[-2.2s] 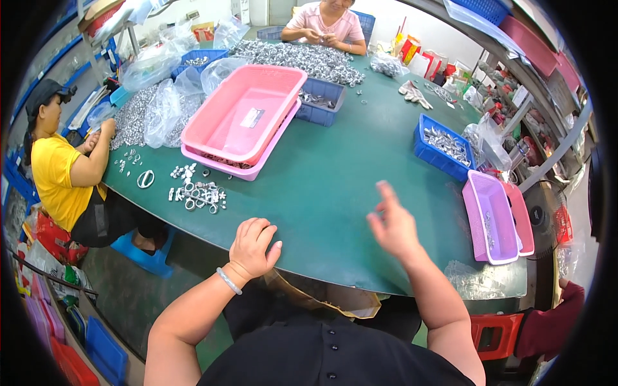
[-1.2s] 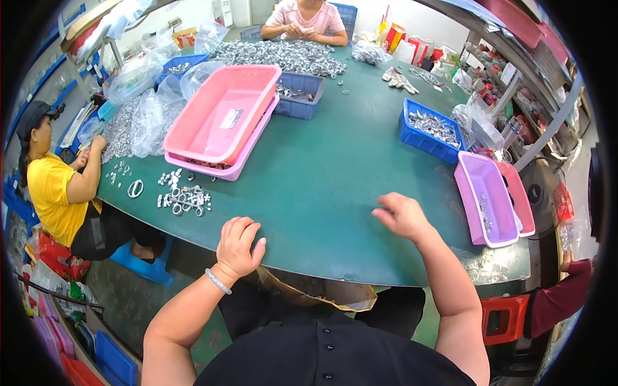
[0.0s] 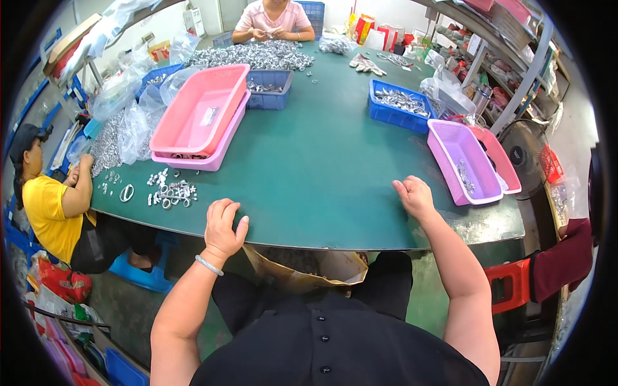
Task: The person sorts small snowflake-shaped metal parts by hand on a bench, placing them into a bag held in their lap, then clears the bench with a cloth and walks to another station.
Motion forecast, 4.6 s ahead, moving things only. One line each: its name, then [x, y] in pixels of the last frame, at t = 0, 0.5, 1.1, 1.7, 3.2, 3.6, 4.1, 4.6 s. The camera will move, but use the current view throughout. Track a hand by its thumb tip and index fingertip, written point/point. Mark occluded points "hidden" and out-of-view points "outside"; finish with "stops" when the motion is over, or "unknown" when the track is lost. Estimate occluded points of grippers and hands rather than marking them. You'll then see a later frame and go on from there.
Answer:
purple plastic basket: [464, 162] [464, 162] [464, 162] [464, 162] [461, 171] [498, 185] [521, 172] [503, 165]
right hand: [392, 183]/[404, 193] [399, 198]/[401, 180] [402, 205]/[411, 184] [400, 205]/[409, 184] [463, 206]/[465, 205] [502, 229]/[507, 236] [524, 196]/[528, 201] [509, 176]/[517, 161]

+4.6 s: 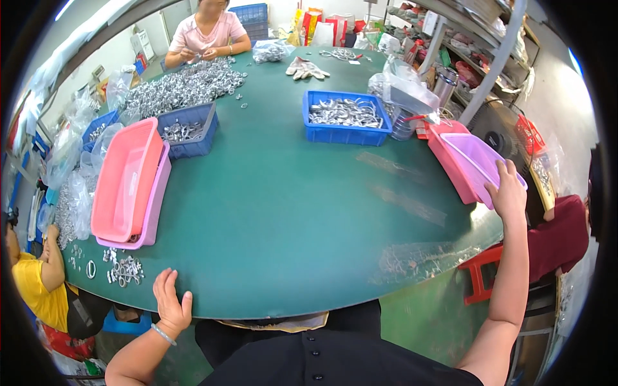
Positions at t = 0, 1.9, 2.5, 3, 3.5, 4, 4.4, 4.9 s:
olive green cloth: hidden hidden hidden hidden [453, 100] [474, 130] [409, 234] [391, 239]
left hand: [187, 296]/[172, 273] [210, 297]/[184, 317] [212, 302]/[185, 323] [209, 310]/[186, 328] [225, 343]/[213, 352] outside outside outside
right hand: [488, 185]/[497, 165] [450, 115]/[449, 106] [444, 115]/[445, 118] [442, 115]/[440, 118] [476, 93]/[472, 92] [494, 78]/[489, 69] [430, 181]/[442, 149] [406, 233]/[397, 223]

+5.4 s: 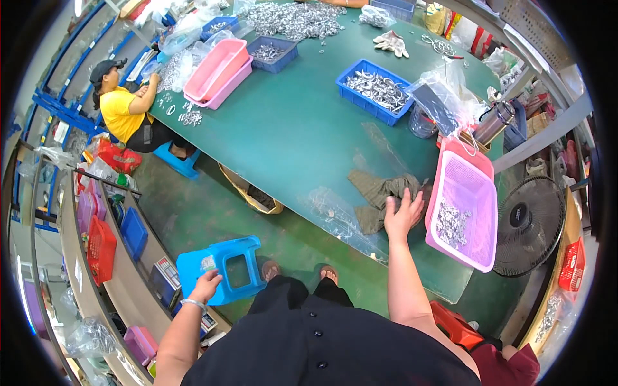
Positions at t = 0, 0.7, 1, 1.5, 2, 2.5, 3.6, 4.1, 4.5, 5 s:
olive green cloth: [382, 198] [312, 168] [346, 144] [297, 123] [242, 138] [230, 147] [348, 172] [348, 230] [438, 305] [515, 195]
blue plastic stool: [220, 271] [203, 258] stops
yellowish woven sack: [251, 192] [251, 192] [246, 196] [240, 200] [241, 201] [246, 198] stops
left hand: [222, 279]/[219, 274] [244, 199]/[231, 201] [246, 201]/[244, 208] [231, 220]/[233, 224] [236, 222]/[237, 229] [240, 218]/[242, 232] [206, 242]/[205, 247] [219, 224]/[217, 228] [233, 217]/[229, 222] [251, 225]/[247, 232]
right hand: [390, 203]/[406, 190] [325, 163]/[321, 155] [334, 142]/[348, 128] [307, 107]/[301, 100] [245, 131]/[237, 128] [232, 155]/[223, 153] [332, 181]/[332, 177] [337, 247]/[341, 227] [449, 314]/[447, 308] [521, 180]/[522, 171]

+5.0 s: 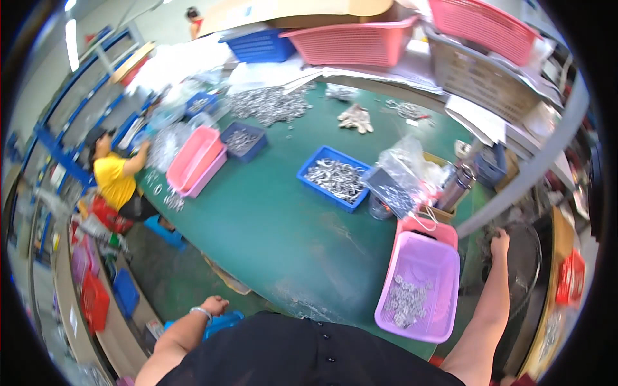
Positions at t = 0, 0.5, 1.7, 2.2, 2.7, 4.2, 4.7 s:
olive green cloth: [490, 249] [463, 215] hidden hidden hidden hidden hidden
left hand: [230, 302]/[227, 308] [227, 322]/[223, 327] [304, 301]/[301, 295] [336, 357]/[335, 348] outside outside outside
right hand: [496, 233]/[496, 223] [469, 214]/[466, 211] outside outside outside outside outside

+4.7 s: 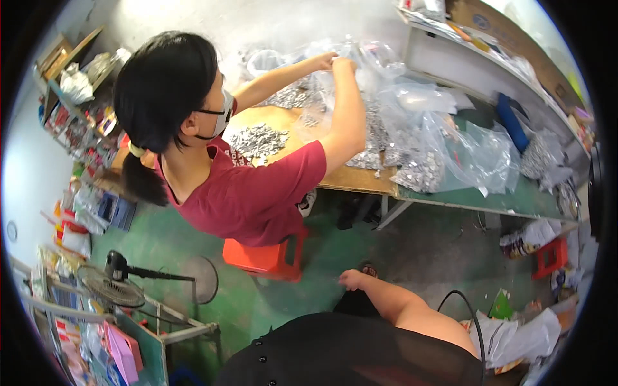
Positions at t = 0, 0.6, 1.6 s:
left hand: [237, 328]/[241, 331] [283, 331]/[280, 327] [349, 313]/[346, 318]
right hand: [341, 281]/[341, 279] [481, 137]/[475, 130] [444, 113]/[439, 113]

